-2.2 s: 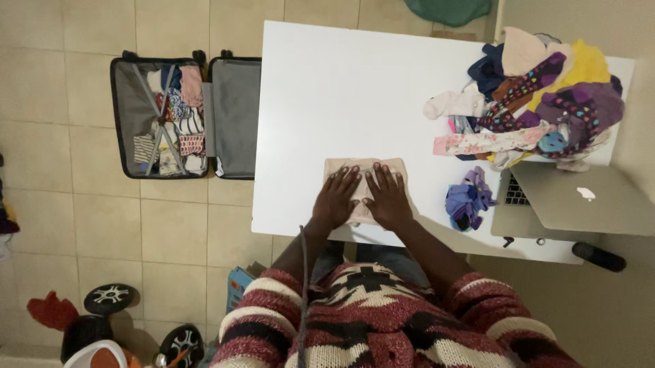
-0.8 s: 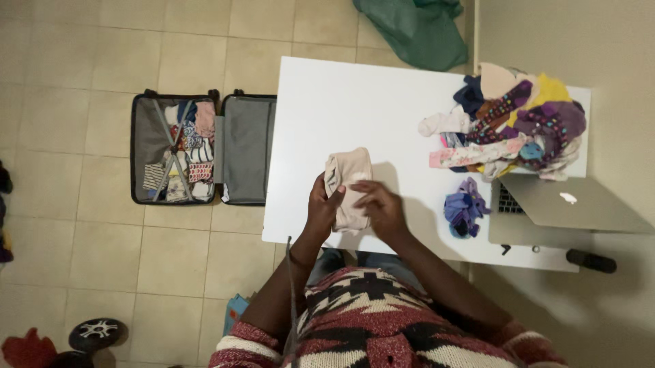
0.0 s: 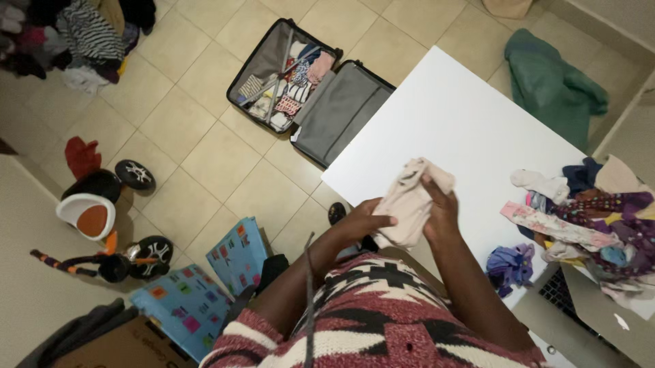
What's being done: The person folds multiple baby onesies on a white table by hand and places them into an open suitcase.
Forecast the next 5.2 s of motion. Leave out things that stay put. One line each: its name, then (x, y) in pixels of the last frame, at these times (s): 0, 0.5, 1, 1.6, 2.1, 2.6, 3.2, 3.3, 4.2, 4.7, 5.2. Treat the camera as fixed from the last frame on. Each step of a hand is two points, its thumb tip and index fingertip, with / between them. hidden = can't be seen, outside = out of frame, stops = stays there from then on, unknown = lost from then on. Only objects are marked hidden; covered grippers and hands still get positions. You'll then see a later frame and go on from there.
pale pink baby onesie: (413, 202) (333, 188) (247, 130) (190, 90) (144, 2) (188, 18) (220, 45) (224, 40) (229, 55) stops
left hand: (396, 220)/(397, 207) (320, 204)/(321, 187) (223, 134)/(227, 123) (151, 81)/(157, 82) outside (162, 9)/(162, 8) (206, 50)/(204, 51) (206, 48)/(206, 49) (180, 53)/(187, 49) (159, 2)/(172, 5) (145, 17)/(161, 16)
right hand: (424, 178)/(423, 166) (331, 173)/(326, 167) (234, 85)/(235, 89) (185, 56)/(187, 59) outside outside (215, 31)/(218, 22) (215, 30)/(215, 15) (190, 54)/(203, 47) (174, 19)/(194, 25) (159, 61)/(179, 80)

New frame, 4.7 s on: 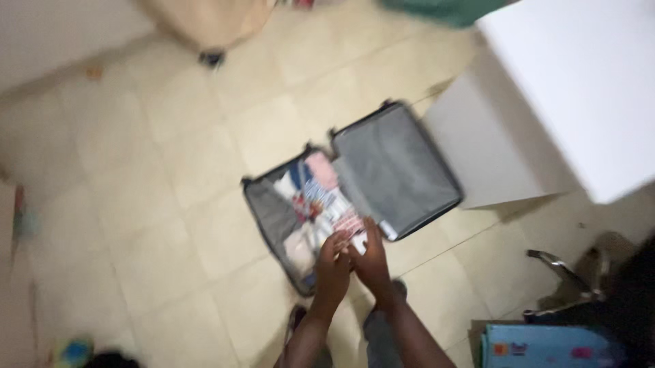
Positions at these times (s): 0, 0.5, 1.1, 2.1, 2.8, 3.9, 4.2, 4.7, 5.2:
left hand: (346, 247)/(342, 233) (487, 236)/(493, 208) outside outside outside outside outside outside outside
right hand: (349, 245)/(366, 218) (525, 252)/(556, 232) outside outside outside outside outside outside outside

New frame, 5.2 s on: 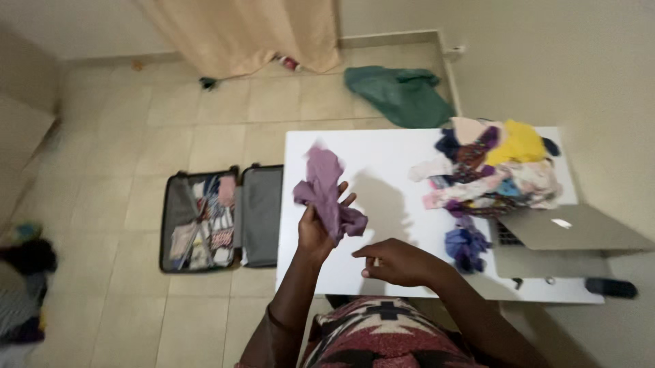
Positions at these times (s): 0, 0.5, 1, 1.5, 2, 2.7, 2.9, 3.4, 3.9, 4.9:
purple long-sleeved baby shirt: (326, 194) (308, 222) (336, 213) (360, 219) (339, 249) (353, 286) (357, 285) (374, 232) (360, 246) (360, 252)
left hand: (309, 198)/(335, 181) (323, 243)/(323, 225) (307, 223)/(314, 213) (305, 219)/(310, 210) (301, 225)/(309, 225) (307, 297)/(315, 280) (308, 263)/(322, 250) (335, 276)/(353, 257) (294, 245)/(281, 240) (317, 221)/(313, 220)
right hand: (364, 275)/(355, 259) (342, 214)/(343, 222) (367, 224)/(356, 214) (424, 201)/(413, 182) (368, 241)/(381, 200) (401, 276)/(397, 268) (407, 259)/(400, 248) (397, 285)/(392, 261) (385, 278)/(377, 266) (385, 288)/(377, 277)

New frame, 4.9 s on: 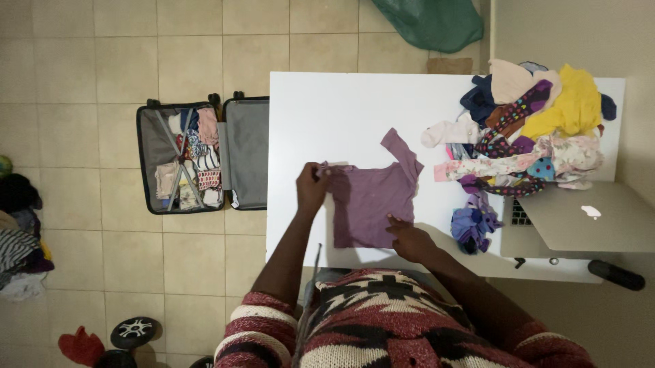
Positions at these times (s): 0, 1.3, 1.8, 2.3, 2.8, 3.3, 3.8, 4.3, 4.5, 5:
left hand: (326, 172)/(321, 171) (358, 174)/(359, 176) (342, 182)/(333, 183) (349, 193)/(352, 184) (351, 201)/(353, 186) (346, 204)/(351, 190) (343, 208)/(351, 196) (340, 207)/(344, 196) (337, 205)/(345, 196) (334, 178)/(332, 168)
right hand: (397, 243)/(389, 230) (399, 249)/(391, 233) (399, 248)/(391, 233) (393, 157)/(408, 149) (448, 170)/(449, 169) (472, 175)/(470, 172) (396, 186)/(401, 193) (403, 186)/(413, 185) (404, 184)/(420, 178) (399, 182)/(399, 169)

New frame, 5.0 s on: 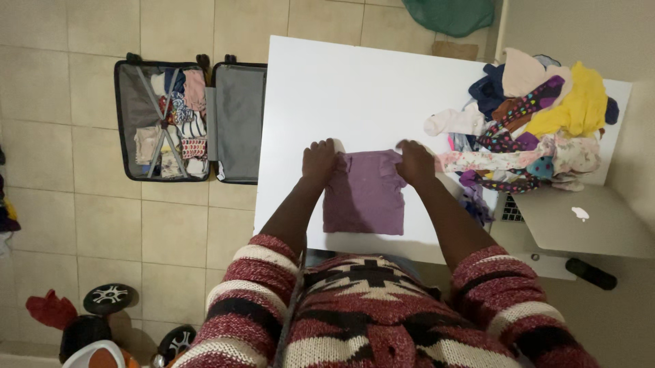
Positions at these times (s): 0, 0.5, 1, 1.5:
left hand: (331, 155)/(329, 145) (333, 212)/(333, 198) (333, 217)/(336, 206) (348, 201)/(340, 197)
right hand: (398, 162)/(398, 149) (404, 210)/(406, 205) (388, 223)/(398, 224) (391, 208)/(403, 210)

